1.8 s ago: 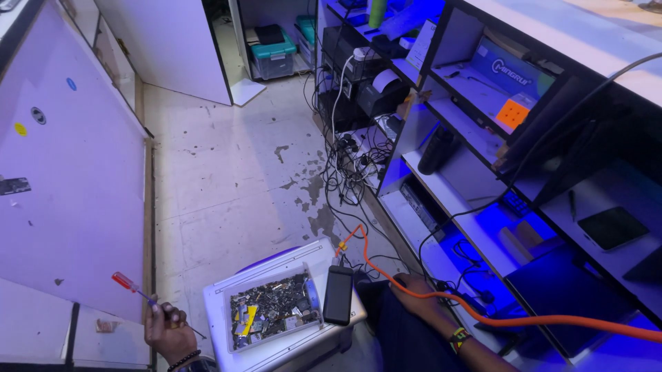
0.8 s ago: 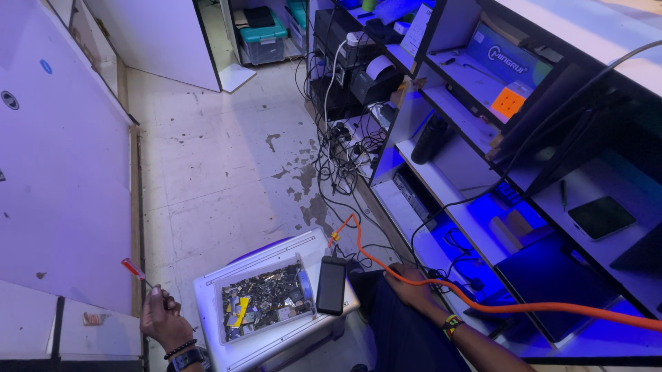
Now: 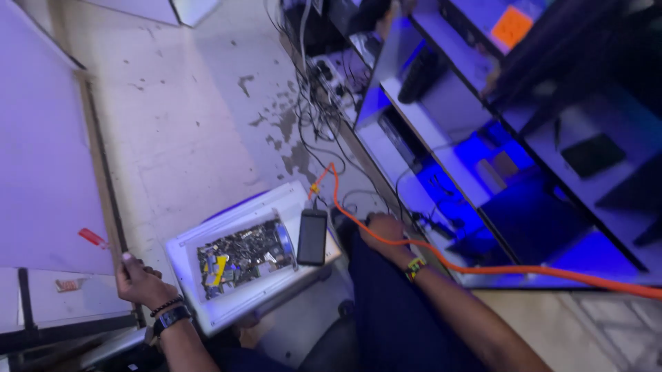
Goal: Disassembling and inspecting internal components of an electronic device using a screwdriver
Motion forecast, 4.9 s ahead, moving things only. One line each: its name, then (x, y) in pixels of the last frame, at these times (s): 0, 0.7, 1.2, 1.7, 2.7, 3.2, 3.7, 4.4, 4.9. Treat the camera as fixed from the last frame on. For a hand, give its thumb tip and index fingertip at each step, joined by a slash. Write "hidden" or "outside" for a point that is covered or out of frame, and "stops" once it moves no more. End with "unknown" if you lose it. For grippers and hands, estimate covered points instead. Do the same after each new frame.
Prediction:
red-handled screwdriver: (112, 250) (105, 257) (118, 250) (126, 241) (128, 235) (133, 235) (118, 247) (122, 239) (124, 243)
left hand: (126, 256)/(135, 257) (125, 261)/(120, 259) (133, 255)/(129, 256) (136, 255)/(132, 250) (141, 250)/(131, 242) (147, 249)/(136, 243) (143, 257)/(134, 253) (137, 249)/(127, 248) (138, 254)/(130, 249)

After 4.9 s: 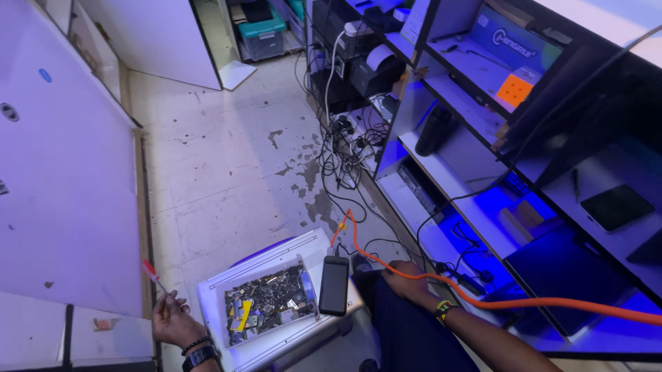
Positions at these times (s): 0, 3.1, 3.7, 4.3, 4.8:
red-handled screwdriver: (160, 285) (144, 299) (141, 301) (138, 304) (144, 294)
left hand: (171, 296)/(165, 291) (156, 306)/(156, 297) unknown

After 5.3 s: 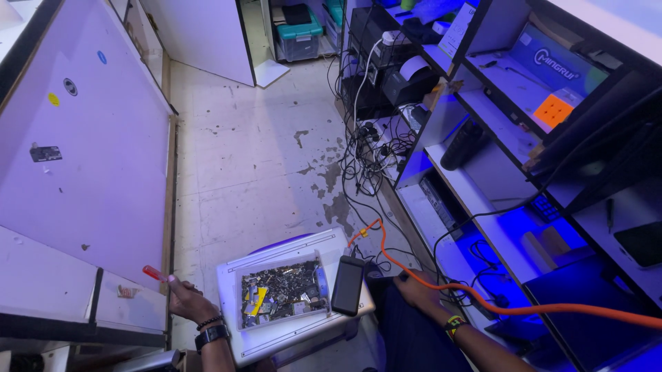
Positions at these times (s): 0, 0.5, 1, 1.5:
red-handled screwdriver: (169, 281) (162, 289) (161, 280) (178, 261)
left hand: (170, 277)/(190, 287) (168, 289)/(186, 284) (177, 282)/(166, 286) (191, 274)/(178, 267)

